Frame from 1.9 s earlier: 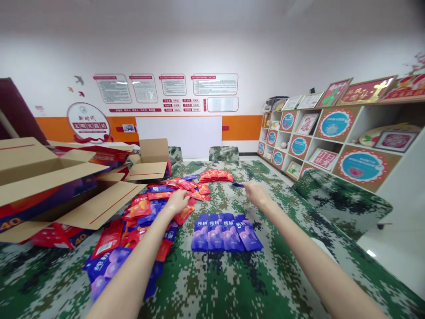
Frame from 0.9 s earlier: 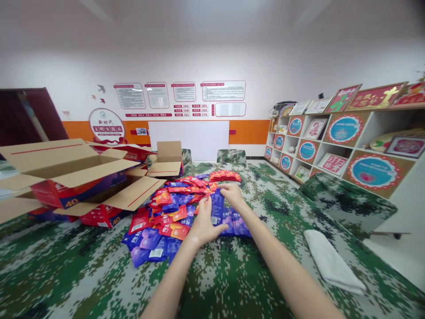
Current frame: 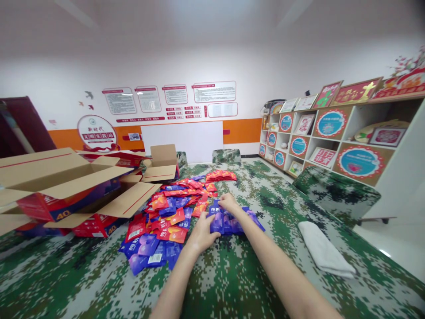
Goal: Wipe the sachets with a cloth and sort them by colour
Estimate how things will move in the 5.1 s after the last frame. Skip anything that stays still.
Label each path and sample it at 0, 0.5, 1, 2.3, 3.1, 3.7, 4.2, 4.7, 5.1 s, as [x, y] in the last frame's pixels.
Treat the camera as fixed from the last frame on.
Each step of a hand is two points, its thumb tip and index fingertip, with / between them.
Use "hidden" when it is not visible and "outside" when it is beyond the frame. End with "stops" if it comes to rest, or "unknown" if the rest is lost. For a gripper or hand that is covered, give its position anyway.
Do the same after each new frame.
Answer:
row of purple sachets: [234, 222] [230, 221] [230, 220] [231, 219] [247, 202] [255, 182] [252, 177] stops
left hand: [219, 235]/[216, 215] [216, 236]/[215, 214] [215, 233]/[223, 222] [211, 234]/[223, 217] [233, 213]/[241, 201] [246, 189]/[251, 181] [243, 183]/[248, 175] [234, 180]/[237, 170] [189, 198]/[191, 188]
right hand: [221, 203]/[220, 206] [225, 203]/[224, 194] [251, 235]/[243, 218] [251, 232]/[243, 218] [264, 212]/[257, 202] [269, 188]/[263, 182] [263, 180]/[258, 175] [264, 176]/[261, 164] [232, 198]/[226, 186]

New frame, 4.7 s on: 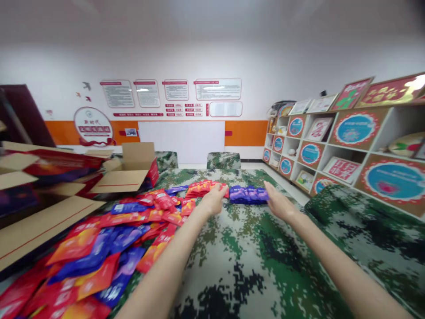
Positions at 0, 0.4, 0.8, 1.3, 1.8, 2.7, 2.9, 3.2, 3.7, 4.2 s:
purple sachet: hidden hidden [65, 255] [65, 255] [100, 265] [214, 282] [225, 252] [256, 206] [258, 199] [259, 195]
left hand: [219, 205]/[226, 189] [121, 246]/[134, 223] [85, 316]/[103, 259] [72, 316]/[97, 272] [82, 288]/[106, 256] [225, 288]/[221, 263] [235, 256]/[230, 243] [235, 240]/[234, 231] [228, 235]/[231, 232] [227, 236]/[231, 233]
right hand: [267, 201]/[263, 182] [206, 246]/[200, 220] [128, 281]/[126, 253] [112, 255]/[113, 243] [133, 263]/[122, 250] [228, 254]/[224, 263] [233, 255]/[229, 256] [256, 207]/[256, 214] unknown

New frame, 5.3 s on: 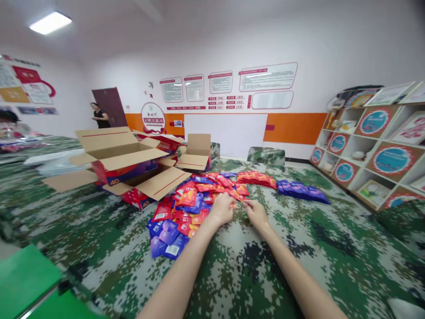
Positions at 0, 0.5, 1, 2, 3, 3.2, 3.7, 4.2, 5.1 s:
purple sachet: hidden [200, 218] [229, 212] [295, 228] [314, 194] [316, 190] [315, 190] hidden hidden
left hand: [232, 208]/[236, 204] [189, 216]/[200, 202] [221, 226]/[234, 214] [283, 203]/[283, 207] unknown
right hand: [248, 205]/[243, 202] [217, 214]/[211, 211] [230, 209]/[229, 215] [311, 236]/[301, 237] unknown

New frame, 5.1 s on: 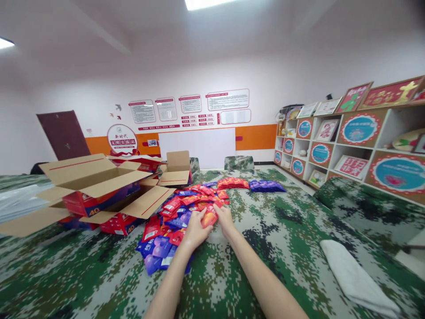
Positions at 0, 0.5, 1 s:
red sachet: [210, 215] [243, 229] [239, 228]
left hand: [212, 225]/[207, 207] [249, 244]/[243, 225] [249, 256]/[246, 231]
right hand: [215, 205]/[213, 211] [243, 210]/[243, 217] [242, 227]/[237, 217]

